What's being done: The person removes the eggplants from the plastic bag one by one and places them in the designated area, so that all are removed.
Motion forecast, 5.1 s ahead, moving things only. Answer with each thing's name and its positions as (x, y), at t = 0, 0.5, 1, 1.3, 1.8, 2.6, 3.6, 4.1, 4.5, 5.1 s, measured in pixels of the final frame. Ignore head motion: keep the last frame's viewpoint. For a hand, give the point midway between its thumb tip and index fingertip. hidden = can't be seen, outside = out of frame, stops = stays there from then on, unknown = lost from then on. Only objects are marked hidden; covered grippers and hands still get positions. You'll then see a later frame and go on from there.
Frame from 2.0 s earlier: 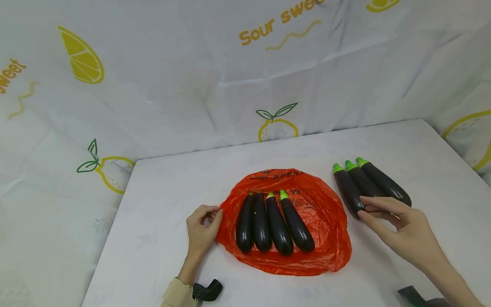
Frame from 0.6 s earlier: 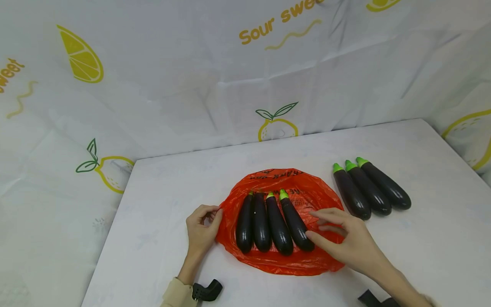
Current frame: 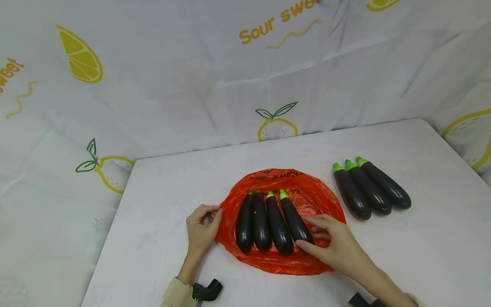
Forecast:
dark purple eggplant: (297, 223) (297, 222) (297, 222) (298, 223) (303, 219) (324, 204) (356, 187) (375, 178) (384, 175) (397, 168)
right hand: (304, 233) (304, 233) (305, 232) (306, 235) (311, 232) (337, 216) (371, 200) (393, 189) (400, 186) (415, 179)

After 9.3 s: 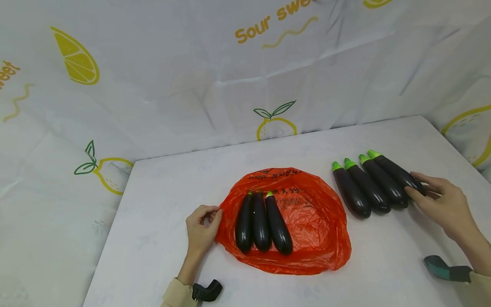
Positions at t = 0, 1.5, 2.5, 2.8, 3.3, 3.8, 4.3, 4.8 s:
right hand: (419, 182) (380, 197) (337, 214) (325, 215) (305, 221) (291, 229) (286, 230) (284, 232)

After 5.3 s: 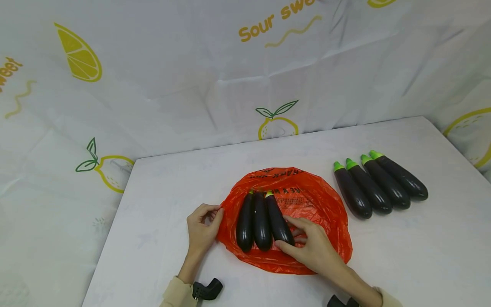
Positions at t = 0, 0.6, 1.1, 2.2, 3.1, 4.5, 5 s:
dark purple eggplant: (279, 223) (289, 222) (293, 224) (297, 225) (305, 217) (356, 182) (379, 170)
right hand: (284, 232) (295, 232) (299, 236) (303, 235) (314, 228) (371, 192) (395, 179)

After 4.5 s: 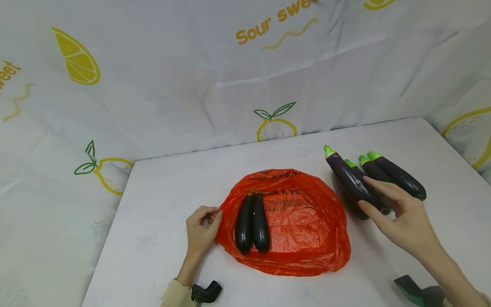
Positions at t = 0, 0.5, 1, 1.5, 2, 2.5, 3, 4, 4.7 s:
dark purple eggplant: (354, 183) (377, 171) (395, 166) (409, 162) (415, 161) (418, 163) (413, 169) stops
right hand: (369, 194) (393, 180) (410, 173) (427, 167) (436, 164) (442, 166) (439, 171) (438, 174) (435, 173)

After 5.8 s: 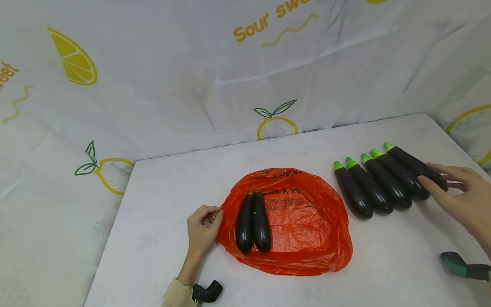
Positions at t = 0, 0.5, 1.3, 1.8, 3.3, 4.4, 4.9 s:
dark purple eggplant: (261, 223) (261, 223) (261, 223) (261, 223) (261, 223) (262, 223) (271, 225)
right hand: (434, 170) (393, 181) (344, 201) (320, 211) (279, 225) (266, 224) (276, 228)

